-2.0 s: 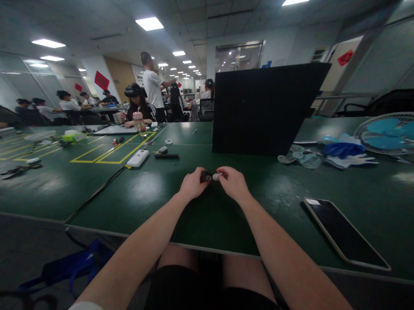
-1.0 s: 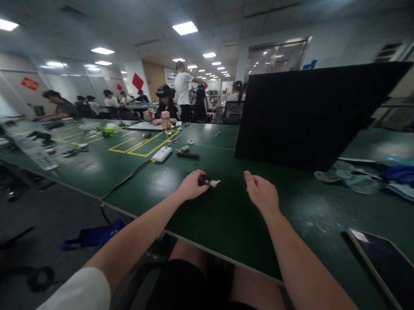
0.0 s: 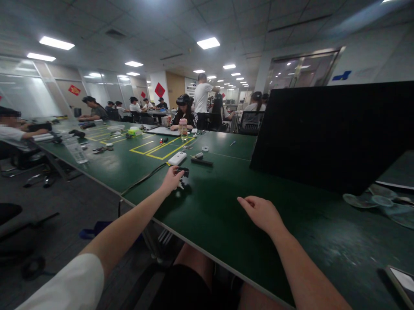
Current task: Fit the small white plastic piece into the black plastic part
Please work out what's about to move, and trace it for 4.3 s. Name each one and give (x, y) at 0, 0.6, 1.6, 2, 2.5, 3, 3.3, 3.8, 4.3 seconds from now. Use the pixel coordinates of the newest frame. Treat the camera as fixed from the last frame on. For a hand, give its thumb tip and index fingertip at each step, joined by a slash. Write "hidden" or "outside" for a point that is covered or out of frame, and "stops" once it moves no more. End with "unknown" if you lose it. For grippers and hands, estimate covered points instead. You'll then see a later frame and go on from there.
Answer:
black plastic part: (182, 172) (244, 195) (232, 195) (233, 198) (232, 194) (229, 194) (231, 197) (230, 197) (221, 193)
small white plastic piece: (182, 183) hidden hidden hidden (245, 197) (243, 198) (244, 198) (242, 201) (233, 197)
small round whitish washer: hidden hidden (244, 199) (237, 201) (235, 196) (234, 196) (236, 199) (234, 198) hidden
left hand: (182, 170)/(179, 167) (241, 185)/(236, 182) (232, 201)/(233, 190) (234, 206)/(236, 194) (233, 201)/(233, 190) (231, 202)/(232, 190) (232, 204)/(233, 192) (233, 204)/(234, 192) (222, 200)/(223, 188)
right hand: (239, 199)/(241, 206) (249, 206)/(247, 201) (245, 200)/(244, 198) (240, 198)/(242, 192) (247, 201)/(243, 191) (249, 200)/(245, 197) (250, 200)/(244, 198) (247, 200)/(241, 199) (255, 188)/(252, 202)

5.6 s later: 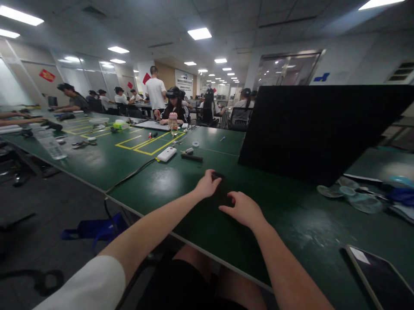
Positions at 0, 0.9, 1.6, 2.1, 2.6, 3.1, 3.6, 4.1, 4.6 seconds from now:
black plastic part: (217, 176) (211, 172) (219, 188) (223, 194) (224, 196) (220, 191) stops
small round whitish washer: hidden (225, 196) (229, 192) (233, 190) (228, 198) (223, 192) stops
left hand: (220, 180)/(215, 173) (213, 171)/(209, 169) (217, 192)/(219, 180) (223, 201)/(225, 189) (224, 203)/(228, 193) (220, 197)/(222, 187) stops
right hand: (222, 207)/(227, 199) (231, 200)/(232, 196) (227, 197)/(231, 200) (234, 190)/(231, 193) (232, 194)/(234, 190) (235, 196)/(232, 185) (232, 198)/(231, 188) (234, 195)/(233, 190) (230, 196)/(232, 193)

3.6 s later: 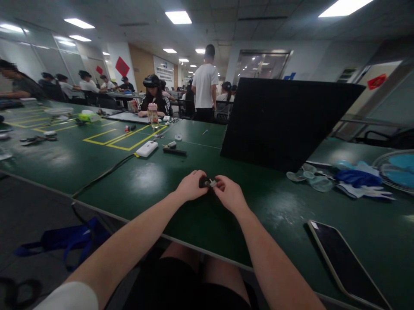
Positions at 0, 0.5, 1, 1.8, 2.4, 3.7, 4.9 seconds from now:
black plastic part: (204, 182) (204, 182) (205, 182) (205, 182) (204, 182) (205, 182) (194, 177)
small white plastic piece: (213, 183) (214, 182) (216, 182) (214, 182) (213, 182) (217, 184) (204, 178)
left hand: (206, 189)/(206, 179) (206, 188)/(205, 178) (207, 189)/(206, 179) (206, 188)/(205, 179) (206, 189)/(205, 179) (206, 188)/(207, 177) (197, 183)/(194, 173)
right hand: (216, 188)/(215, 179) (218, 185)/(217, 180) (214, 186)/(216, 183) (215, 183)/(216, 184) (212, 186)/(215, 183) (217, 187)/(212, 180) (219, 177)/(220, 182)

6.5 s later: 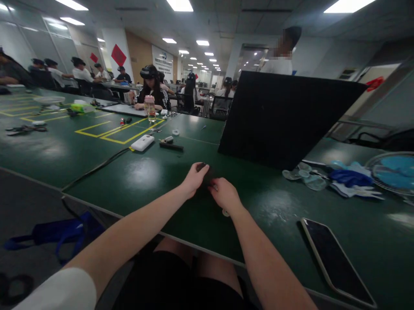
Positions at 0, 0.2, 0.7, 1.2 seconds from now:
black plastic part: (206, 173) (199, 166) (204, 167) (207, 175)
small white plastic piece: (206, 174) (227, 177) hidden hidden
small round whitish washer: (226, 212) (226, 212) (223, 214) (205, 175)
left hand: (208, 166)/(205, 164) (203, 165)/(198, 160) (209, 171)/(205, 162) (211, 182)/(210, 170)
right hand: (211, 186)/(210, 183) (226, 177)/(224, 173) (228, 214)/(229, 214) (213, 174)/(215, 174)

